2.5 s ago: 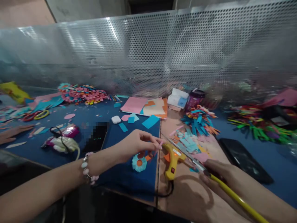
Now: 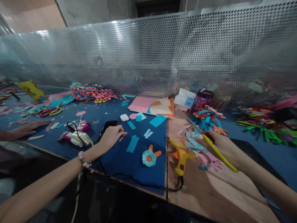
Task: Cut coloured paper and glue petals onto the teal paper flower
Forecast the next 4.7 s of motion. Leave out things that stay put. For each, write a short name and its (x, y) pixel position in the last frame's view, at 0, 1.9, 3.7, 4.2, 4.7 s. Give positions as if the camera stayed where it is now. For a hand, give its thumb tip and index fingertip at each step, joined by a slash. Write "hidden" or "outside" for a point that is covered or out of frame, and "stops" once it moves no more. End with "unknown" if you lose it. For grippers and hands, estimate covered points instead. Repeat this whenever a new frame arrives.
yellow-handled scissors: (203, 136) (199, 134) (204, 125) (205, 125) (212, 126)
blue paper rectangle: (158, 120) hidden (152, 106) (159, 109) (167, 112)
right hand: (196, 139)/(206, 143) (201, 137)/(208, 138) (202, 132)/(210, 121) (201, 132)/(210, 121) (205, 127)/(213, 124)

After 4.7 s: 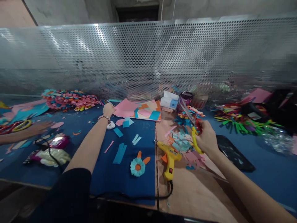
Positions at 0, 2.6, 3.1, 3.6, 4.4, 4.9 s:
yellow-handled scissors: (194, 126) hidden (185, 130) (179, 130) (173, 128) (174, 129)
large pink paper sheet: hidden (116, 101) (115, 100) (118, 103) (124, 97) (124, 98)

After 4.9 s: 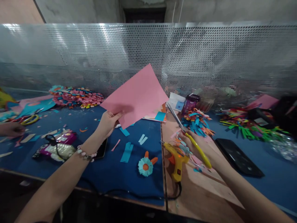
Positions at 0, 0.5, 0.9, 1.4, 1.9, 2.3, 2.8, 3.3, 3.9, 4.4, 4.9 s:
large pink paper sheet: (136, 97) (144, 106) (144, 106) (145, 107) (145, 108) (146, 108) (146, 107) (146, 109) stops
left hand: (125, 113)/(125, 109) (131, 120)/(132, 114) (131, 120)/(132, 115) (132, 120)/(133, 115) (132, 120)/(133, 115) (132, 120)/(130, 125) (132, 120)/(132, 120) (132, 121)/(134, 119) stops

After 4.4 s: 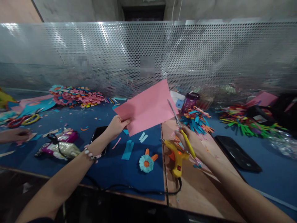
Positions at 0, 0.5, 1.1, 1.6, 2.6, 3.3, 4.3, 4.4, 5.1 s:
large pink paper sheet: (146, 108) (147, 108) (148, 110) (147, 111) (148, 111) (150, 114) stops
left hand: (133, 120)/(135, 116) (134, 120)/(135, 116) (134, 120)/(135, 116) (133, 121)/(135, 116) (134, 121)/(135, 117) (134, 123)/(135, 119) (135, 123)/(136, 120) stops
right hand: (176, 133)/(179, 135) (176, 133)/(179, 134) (178, 130)/(180, 135) (176, 132)/(178, 133) (176, 133)/(178, 133) (176, 132)/(178, 132) (177, 131)/(177, 132) (177, 131)/(177, 131) (177, 130)/(175, 129)

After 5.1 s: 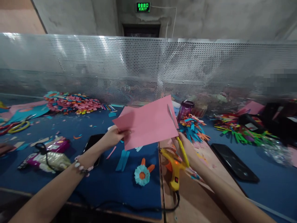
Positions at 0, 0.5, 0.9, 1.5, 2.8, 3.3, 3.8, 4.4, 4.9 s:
left hand: (131, 132)/(133, 129) (133, 132)/(134, 128) (133, 132)/(135, 128) (133, 133)/(135, 129) (132, 129)/(131, 125) (131, 129)/(129, 125) unknown

